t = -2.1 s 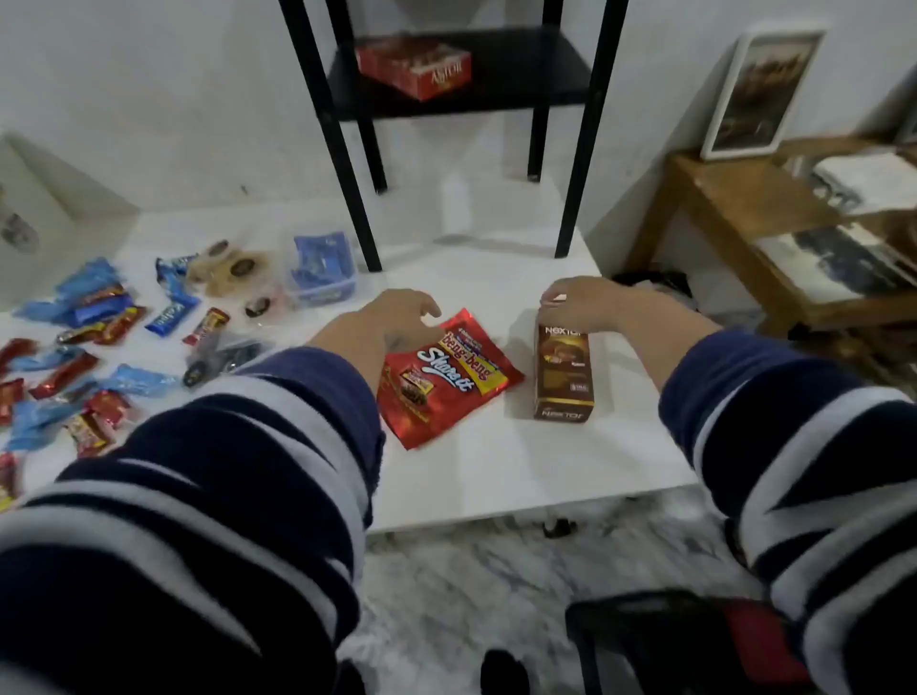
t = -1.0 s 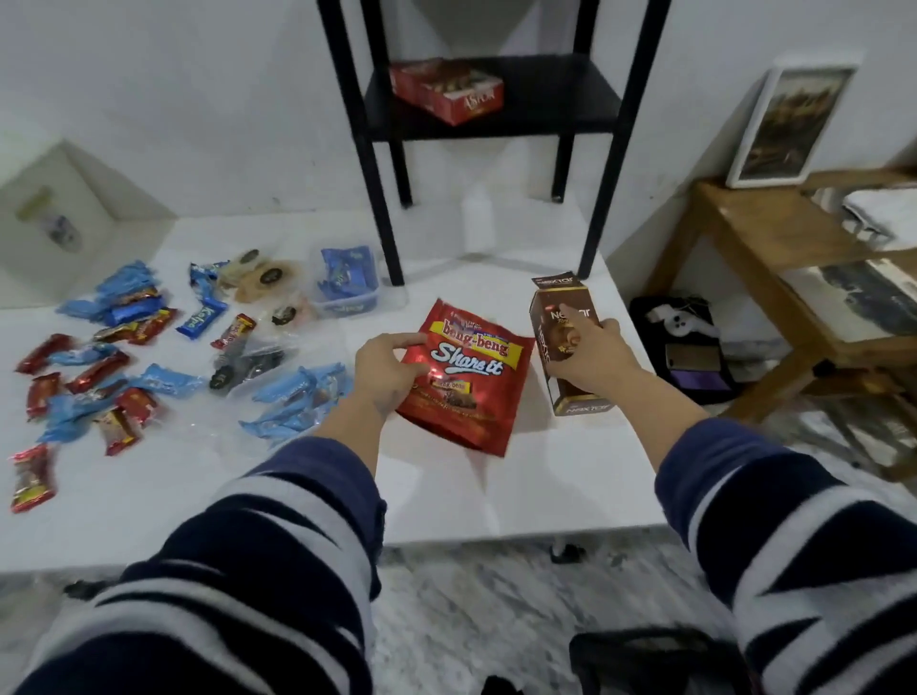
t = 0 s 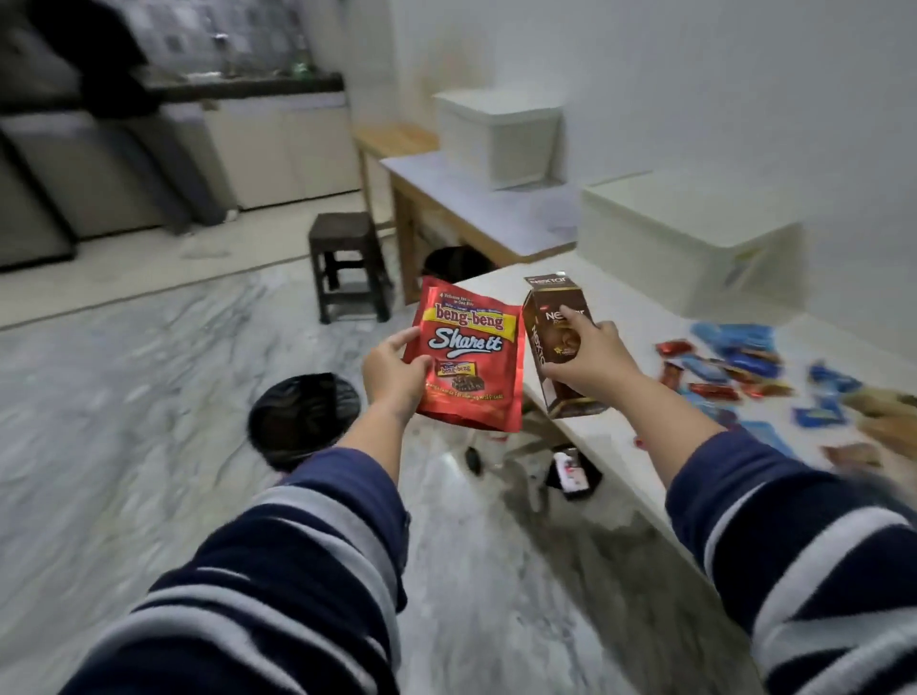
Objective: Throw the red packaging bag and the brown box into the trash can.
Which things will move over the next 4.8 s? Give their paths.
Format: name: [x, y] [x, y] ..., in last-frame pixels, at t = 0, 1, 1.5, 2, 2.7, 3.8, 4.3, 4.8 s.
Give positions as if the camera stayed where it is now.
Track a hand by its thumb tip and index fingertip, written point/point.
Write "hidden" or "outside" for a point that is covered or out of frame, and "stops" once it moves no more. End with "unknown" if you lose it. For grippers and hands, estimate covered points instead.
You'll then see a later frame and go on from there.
red Beng-Beng Share It bag: [467, 357] [258, 370] [287, 419] [281, 395] hidden hidden hidden hidden
brown Nextar box: [560, 344] [313, 360] [319, 419] [317, 437] stops
left hand: [431, 357]/[422, 325] [237, 381]/[228, 369] [279, 424]/[275, 415] [282, 392]/[274, 382] [433, 237]/[443, 231] outside unknown
right hand: [541, 365]/[562, 306] [296, 358]/[306, 338] [299, 412]/[313, 400] [311, 378]/[320, 372] [460, 238]/[478, 233] outside outside outside

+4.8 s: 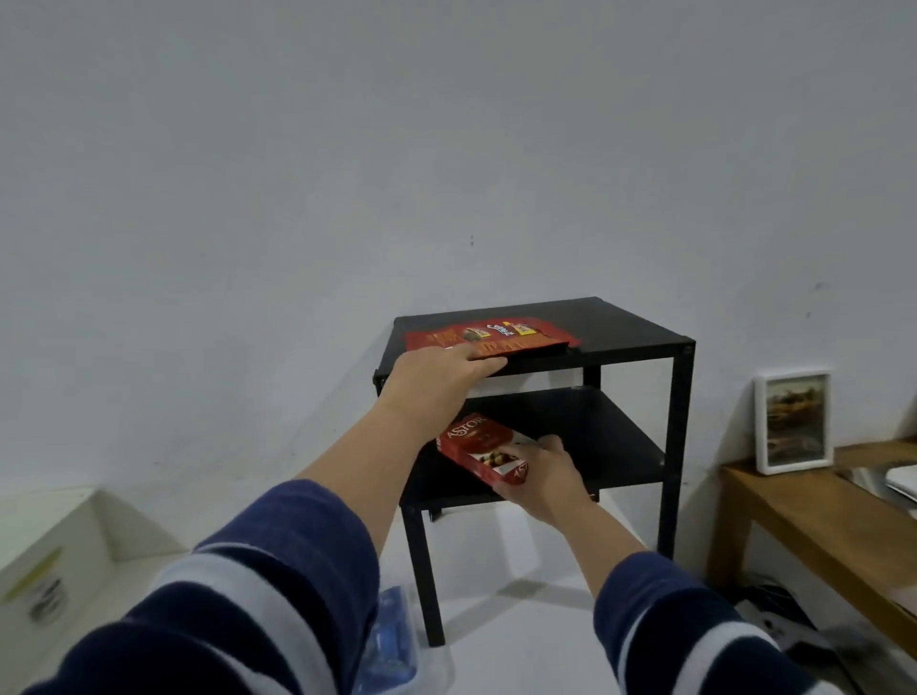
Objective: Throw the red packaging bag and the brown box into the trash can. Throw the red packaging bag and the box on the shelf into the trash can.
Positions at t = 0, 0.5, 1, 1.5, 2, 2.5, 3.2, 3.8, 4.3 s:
red Beng-Beng Share It bag with torn top: [491, 337] [369, 324] outside hidden hidden hidden hidden hidden hidden
red Astor box: [484, 447] [481, 513] outside hidden hidden hidden hidden hidden hidden
left hand: [452, 379]/[509, 338] [261, 462]/[299, 378] outside unknown
right hand: [492, 479]/[507, 445] [491, 582]/[515, 513] outside unknown

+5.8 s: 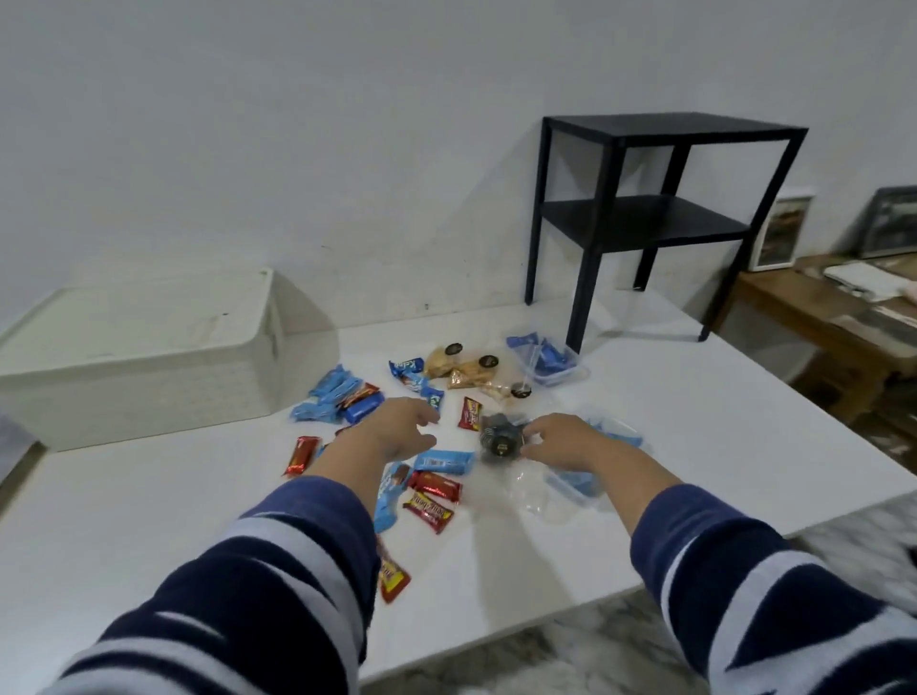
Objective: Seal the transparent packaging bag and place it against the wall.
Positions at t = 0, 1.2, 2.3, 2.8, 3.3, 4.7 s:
clear bag of nuts: [444, 360] [448, 348] [435, 373] stops
left hand: [434, 439]/[438, 418] [446, 372]/[443, 329] [444, 400]/[418, 362] stops
right hand: [522, 449]/[525, 444] [485, 338]/[481, 343] [449, 337]/[448, 345] [442, 338]/[438, 344] [433, 339]/[433, 344] [433, 340]/[428, 339]

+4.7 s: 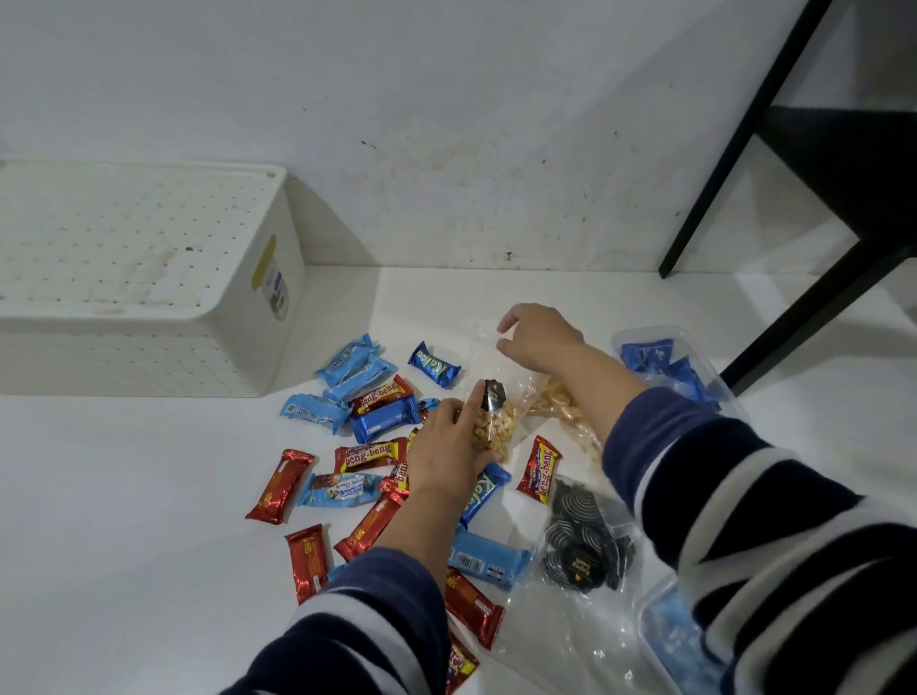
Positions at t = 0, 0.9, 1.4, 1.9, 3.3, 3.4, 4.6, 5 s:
clear bag of nuts: [494, 411] [498, 409] [506, 416] [503, 415] [368, 250] [370, 253] [377, 259] [377, 259]
left hand: [497, 443]/[476, 372] [512, 430]/[483, 378] [499, 351]/[512, 363] [505, 376]/[490, 364] [371, 262]/[366, 226] [376, 264]/[368, 231] [563, 420]/[578, 353] [558, 416]/[566, 360]
right hand: [506, 341]/[500, 333] [557, 354]/[528, 346] [523, 364]/[520, 366] [538, 350]/[530, 360] [391, 258]/[381, 216] [392, 263]/[383, 220] [665, 390]/[653, 379] [658, 394]/[637, 376]

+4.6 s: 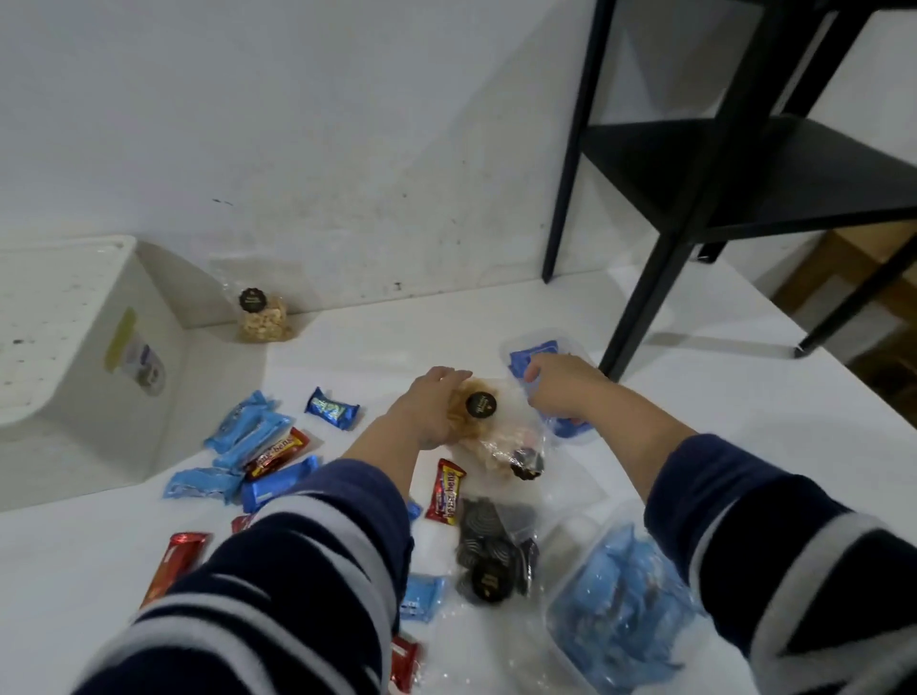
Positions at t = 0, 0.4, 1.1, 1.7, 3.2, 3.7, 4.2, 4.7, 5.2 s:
clear bag of orange snack sticks: [474, 408] [463, 410] [428, 433] [425, 434] [425, 437] [424, 438] [423, 439] [423, 438] [424, 450]
left hand: [461, 438]/[466, 370] [455, 436]/[456, 379] [393, 483]/[398, 417] [400, 472]/[392, 419] [406, 484]/[393, 420] [406, 484]/[393, 419] [407, 483]/[392, 421] [405, 484]/[392, 422] [406, 392]/[402, 399]
right hand: [540, 392]/[533, 383] [538, 397]/[517, 383] [514, 400]/[497, 393] [494, 386]/[493, 387] [450, 360]/[447, 366] [443, 355]/[441, 359] [438, 351]/[430, 360] [489, 383]/[480, 372] [467, 387]/[447, 381]

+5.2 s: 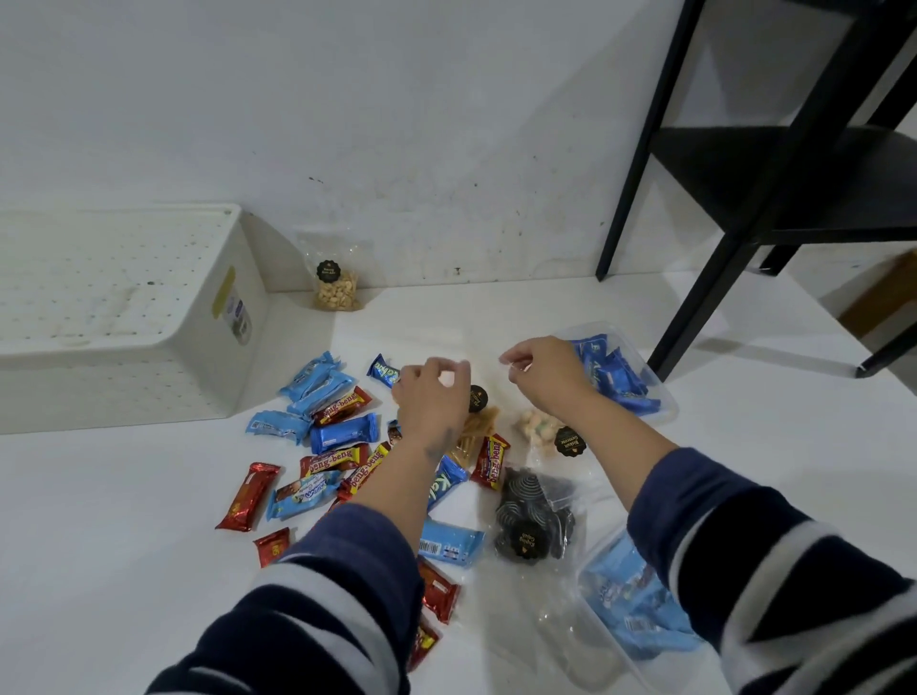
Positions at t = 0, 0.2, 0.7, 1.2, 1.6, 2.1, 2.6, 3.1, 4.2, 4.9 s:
clear bag of orange snack sticks: [474, 418] [469, 422] [468, 423] [466, 414] [447, 348] [381, 280] stops
clear bag of pale puffed snacks: [552, 433] [552, 433] [552, 433] [552, 433] [552, 433] [552, 433] [552, 433] [552, 433] [561, 416] [580, 415]
left hand: [467, 360]/[461, 368] [470, 344]/[477, 360] [464, 359]/[469, 362] [439, 424]/[448, 381] [436, 366]/[430, 322] [376, 306]/[368, 271] [396, 326]/[391, 292] [507, 434]/[518, 392] [542, 436]/[530, 344] [580, 451]/[560, 381]
right hand: [522, 363]/[503, 356] [506, 369]/[489, 360] [496, 352]/[491, 363] [496, 394]/[498, 371] [462, 353]/[467, 313] [381, 282]/[386, 254] [426, 304]/[420, 288] [552, 396]/[539, 376] [565, 339]/[547, 333] [648, 382]/[614, 358]

